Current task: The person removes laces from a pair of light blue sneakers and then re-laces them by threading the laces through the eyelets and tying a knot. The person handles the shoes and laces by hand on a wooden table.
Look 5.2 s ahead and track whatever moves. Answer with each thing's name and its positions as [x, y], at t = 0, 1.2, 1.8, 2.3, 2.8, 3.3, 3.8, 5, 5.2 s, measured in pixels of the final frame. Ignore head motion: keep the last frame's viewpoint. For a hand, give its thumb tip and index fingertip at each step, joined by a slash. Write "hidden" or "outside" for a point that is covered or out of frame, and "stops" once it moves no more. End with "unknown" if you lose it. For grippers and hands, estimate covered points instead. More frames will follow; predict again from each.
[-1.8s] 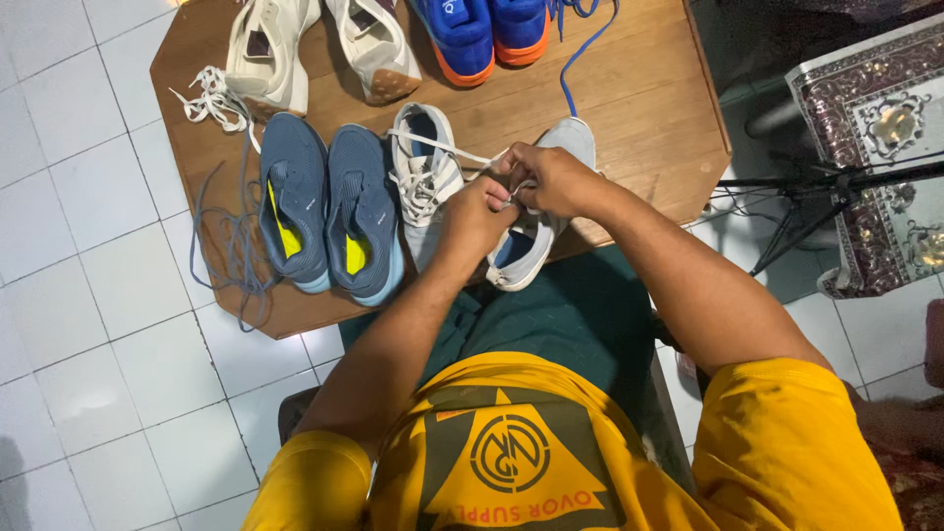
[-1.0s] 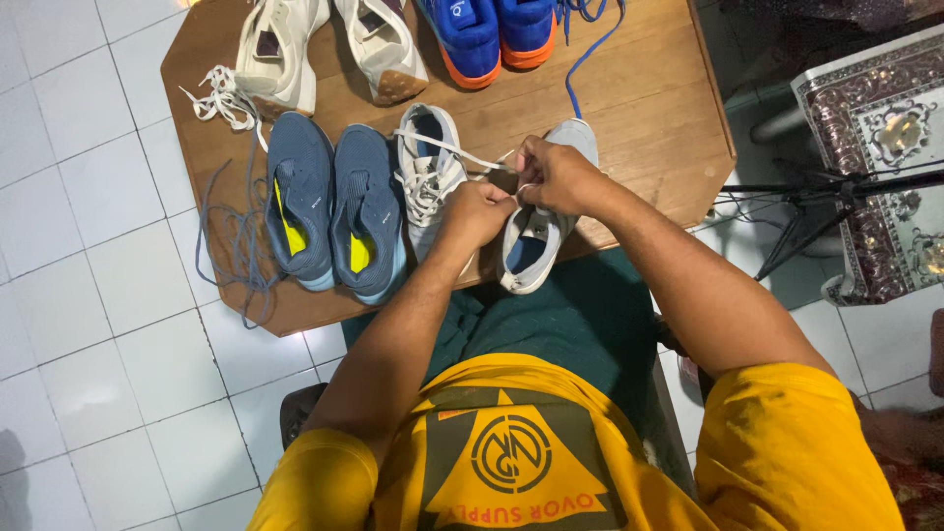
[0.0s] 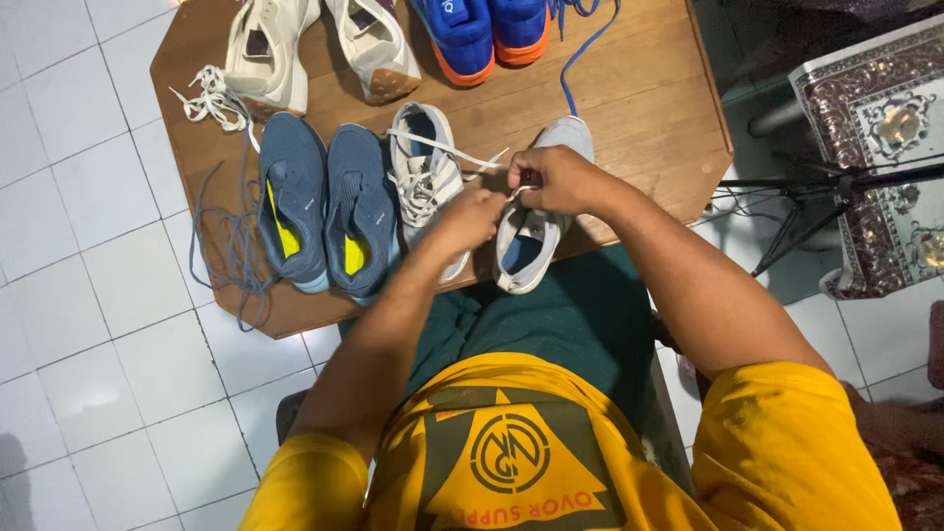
light blue sneaker with white stripes: [541, 207] [522, 210] [523, 212] [541, 192] [560, 170] [540, 149] [534, 138] [521, 120] [521, 122]
white shoelace: [510, 193] [466, 176] [508, 186] [573, 159] [546, 166] [519, 152] [512, 143] [497, 135] [496, 135]
left hand: [502, 200]/[500, 221] [309, 127]/[317, 136] [428, 163]/[378, 109] [529, 232]/[539, 203] [529, 219]/[524, 206] [514, 203]/[502, 197] [506, 193]/[498, 194] [498, 193]/[501, 176] [498, 199]/[503, 180]
right hand: [524, 202]/[517, 187] [524, 160]/[534, 148] [506, 147]/[501, 111] [808, 14]/[807, 19] [675, 43]/[676, 49] [545, 170]/[544, 157] [535, 171]/[531, 162] [511, 180]/[511, 161] [508, 178]/[499, 164]

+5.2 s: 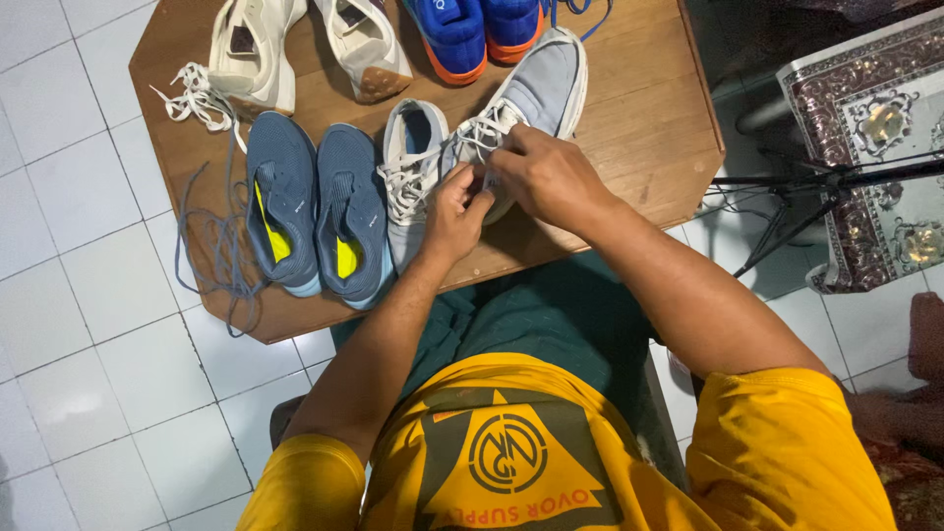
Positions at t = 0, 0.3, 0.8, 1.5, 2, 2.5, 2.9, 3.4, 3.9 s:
light blue sneaker with white stripes: [513, 118] [510, 111] [524, 120] [520, 127] [516, 139] [524, 147] [539, 131] [554, 203] [532, 245]
white shoelace: [488, 131] [496, 123] [519, 148] [502, 145] [489, 165] [496, 166] [508, 149] [515, 178] [509, 217]
left hand: [490, 196]/[496, 177] [496, 188]/[496, 166] [518, 176]/[515, 160] [492, 188]/[497, 181] [498, 175]/[502, 161] [472, 168]/[481, 159] [467, 140]/[483, 126] [518, 128]/[522, 143] [535, 187]/[531, 196]
right hand: [501, 175]/[492, 161] [484, 186]/[481, 176] [446, 317]/[447, 313] [588, 77]/[594, 79] [556, 86]/[567, 86] [575, 80]/[580, 87] [608, 70]/[607, 68] [563, 92]/[524, 126] [525, 115]/[491, 125]

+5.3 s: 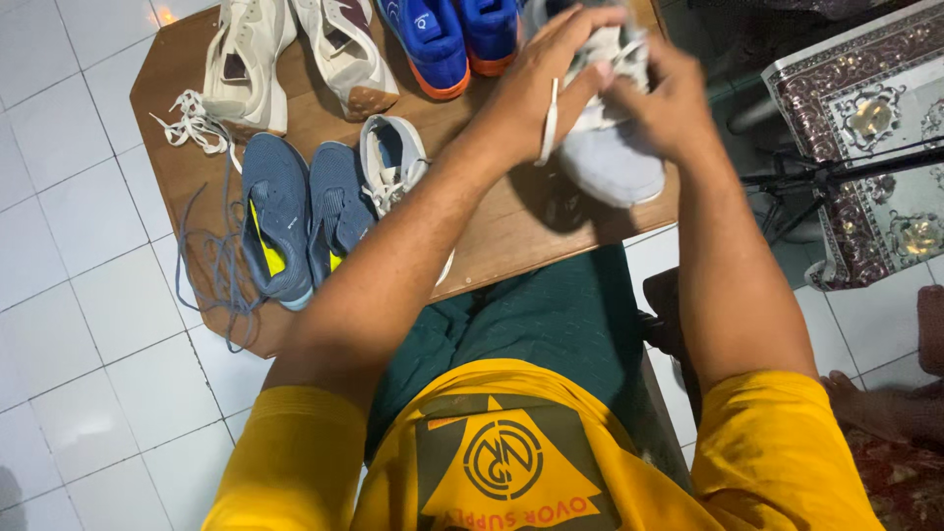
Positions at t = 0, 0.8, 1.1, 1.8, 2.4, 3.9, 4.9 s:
light blue sneaker with white stripes: [602, 106] [600, 96] [564, 87] [564, 87] [564, 87] [521, 130] [522, 141]
light blue sneaker with white stripes: [395, 183] [395, 183] [400, 198] [397, 197] [542, 126] [471, 141] [471, 141]
slate blue sneaker with yellow insole: [276, 220] [276, 220] [276, 220] [276, 220] [276, 220] [225, 239] [264, 227]
slate blue sneaker with yellow insole: [338, 207] [338, 207] [338, 207] [338, 207] [338, 207] [302, 260] [320, 245]
white shoelace: [602, 89] [610, 98] [605, 90] [596, 117] stops
left hand: [595, 69]/[606, 23] [460, 171]/[449, 134] [413, 191]/[400, 154] [383, 188]/[362, 140] [537, 193]/[494, 87] [309, 228]/[263, 189] [311, 247]/[273, 206]
right hand: [601, 86]/[613, 62] [619, 122]/[656, 119] [603, 120]/[631, 110] [503, 166]/[518, 160] [612, 72]/[614, 90] [578, 68]/[580, 51] [358, 266]/[366, 205]

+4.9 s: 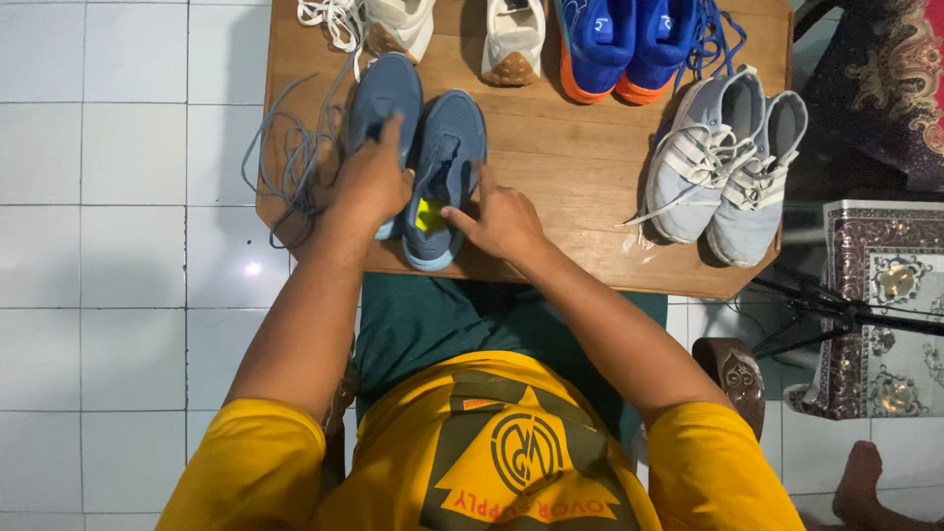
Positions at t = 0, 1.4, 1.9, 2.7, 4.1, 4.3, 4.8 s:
slate blue sneaker with yellow insole: [381, 136] [484, 149] stops
slate blue sneaker with yellow insole: [444, 180] [554, 187] [563, 178] [563, 178] [571, 179] [571, 178] [565, 191]
slate blue shoelace: hidden [349, 110] [552, 243] [579, 213] [615, 180] [619, 172] [591, 220]
left hand: [411, 176]/[392, 119] [344, 103]/[343, 108] [556, 248]/[548, 240] [398, 118]/[405, 128] [547, 179]/[537, 162] [571, 152]/[547, 116] [540, 180]/[539, 158]
right hand: [450, 215]/[481, 161] [566, 221]/[587, 175] [550, 265]/[552, 230] [715, 155]/[712, 181] [648, 141]/[643, 139] [626, 154]/[625, 156] [573, 179]/[576, 175]

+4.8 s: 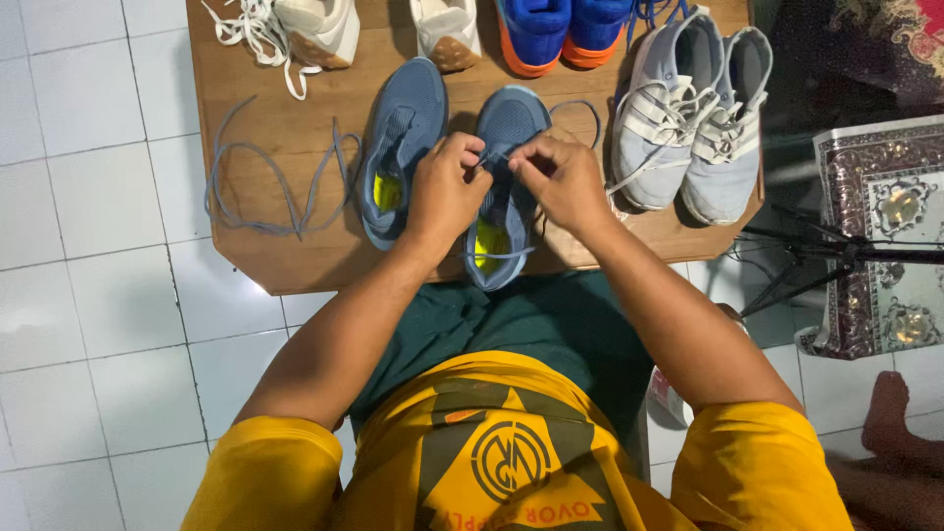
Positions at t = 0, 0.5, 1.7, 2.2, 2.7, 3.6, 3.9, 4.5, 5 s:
slate blue shoelace: [543, 207] [526, 202] [525, 199] [452, 130] [345, 139] [550, 132] [575, 123] [518, 146] [501, 165]
left hand: [483, 172]/[477, 149] [488, 186]/[477, 154] [496, 158]/[487, 161] [260, 11]/[282, 16] outside [517, 167]/[486, 141] [502, 172]/[488, 134] [87, 2]/[128, 6] [316, 57]/[304, 84]
right hand: [516, 166]/[519, 162] [503, 179]/[506, 172] [502, 177]/[505, 171] [530, 185]/[540, 153] [514, 183]/[535, 173] [709, 97]/[714, 92] [866, 74]/[878, 80] unknown

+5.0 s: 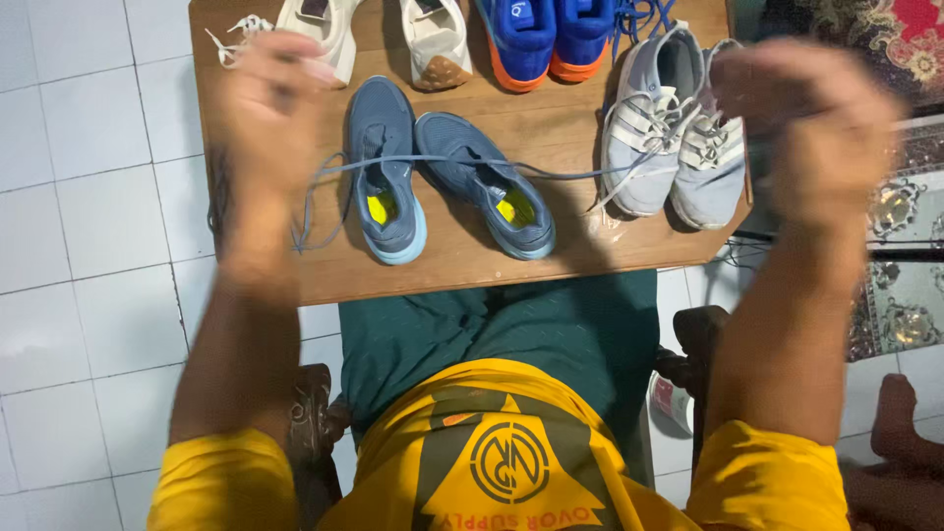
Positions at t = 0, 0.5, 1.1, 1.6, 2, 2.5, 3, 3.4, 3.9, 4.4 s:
slate blue sneaker with yellow insole: [485, 183] [485, 183] [487, 187] [484, 188] [486, 188] [499, 203] [501, 206] stops
slate blue shoelace: [494, 164] [507, 162] [346, 221] [344, 263] [389, 196] [378, 210] stops
left hand: [322, 72]/[311, 97] [493, 183]/[503, 175] [16, 253]/[43, 290] outside/[14, 207] [347, 151]/[361, 150] [487, 188]/[484, 186] [487, 185]/[480, 191] [486, 187]/[484, 188] stops
right hand: [785, 106]/[737, 69] [476, 225]/[493, 247] [520, 171]/[524, 148] [512, 164]/[515, 145] [507, 181]/[508, 173] [504, 188]/[504, 169] [508, 179]/[505, 174] [510, 184]/[500, 175] [508, 185]/[499, 177] [497, 188]/[497, 182]

